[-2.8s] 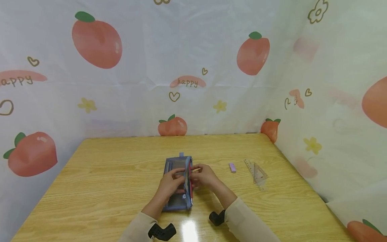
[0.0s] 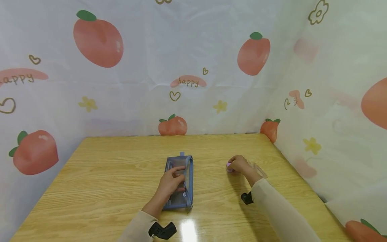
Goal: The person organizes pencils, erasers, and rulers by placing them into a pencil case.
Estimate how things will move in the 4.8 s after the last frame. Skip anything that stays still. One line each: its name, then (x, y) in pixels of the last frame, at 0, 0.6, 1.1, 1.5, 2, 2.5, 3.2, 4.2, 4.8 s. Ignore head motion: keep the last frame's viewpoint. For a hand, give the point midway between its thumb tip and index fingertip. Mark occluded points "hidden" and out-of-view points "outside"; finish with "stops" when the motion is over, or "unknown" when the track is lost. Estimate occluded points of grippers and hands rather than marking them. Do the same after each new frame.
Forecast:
purple eraser: (229, 167) (216, 168) (202, 168) (200, 167) (195, 167) (190, 168) (187, 170) stops
right hand: (227, 167) (214, 168) (202, 167) (199, 164) (195, 165) (190, 167) (195, 167) (253, 173) (252, 167)

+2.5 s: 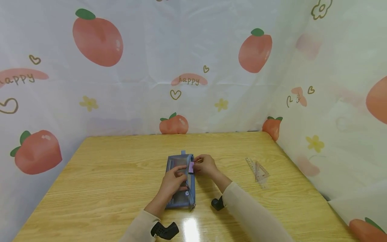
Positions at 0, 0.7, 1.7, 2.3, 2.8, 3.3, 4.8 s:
clear straight ruler: (256, 172) (256, 172) (254, 169) (253, 170) (249, 172) (240, 174) (213, 178)
right hand: (191, 166) (196, 165) (255, 172) (253, 166) (248, 166) (241, 168) (214, 172)

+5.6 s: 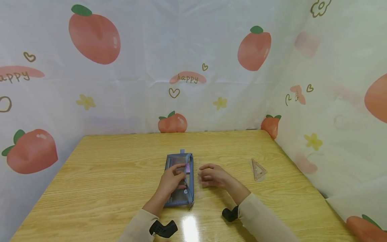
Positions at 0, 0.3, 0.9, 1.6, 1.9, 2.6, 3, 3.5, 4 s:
clear straight ruler: (199, 179) (195, 179) (190, 178) hidden hidden hidden hidden hidden hidden
right hand: (197, 173) (194, 173) (190, 173) (204, 170) (233, 163) (261, 174) (261, 172) (261, 171) (260, 169)

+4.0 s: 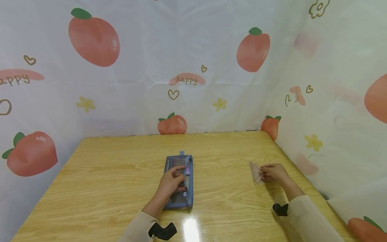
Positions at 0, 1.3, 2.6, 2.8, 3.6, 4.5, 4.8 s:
clear triangle ruler: (256, 173) (230, 174) (201, 176) (197, 177) (190, 177) hidden hidden
right hand: (261, 170) (234, 169) (207, 171) (203, 172) (194, 174) (239, 169) (258, 175)

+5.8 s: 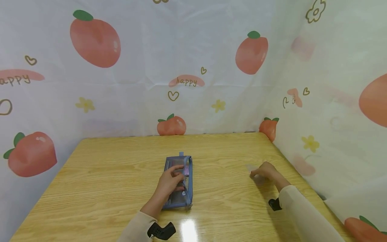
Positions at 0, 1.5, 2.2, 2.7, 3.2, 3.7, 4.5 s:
clear protractor: (255, 173) (241, 174) (226, 175) (213, 176) (200, 176) (191, 176) (187, 175)
right hand: (255, 177) (244, 171) (230, 173) (218, 172) (205, 173) (196, 173) (189, 171)

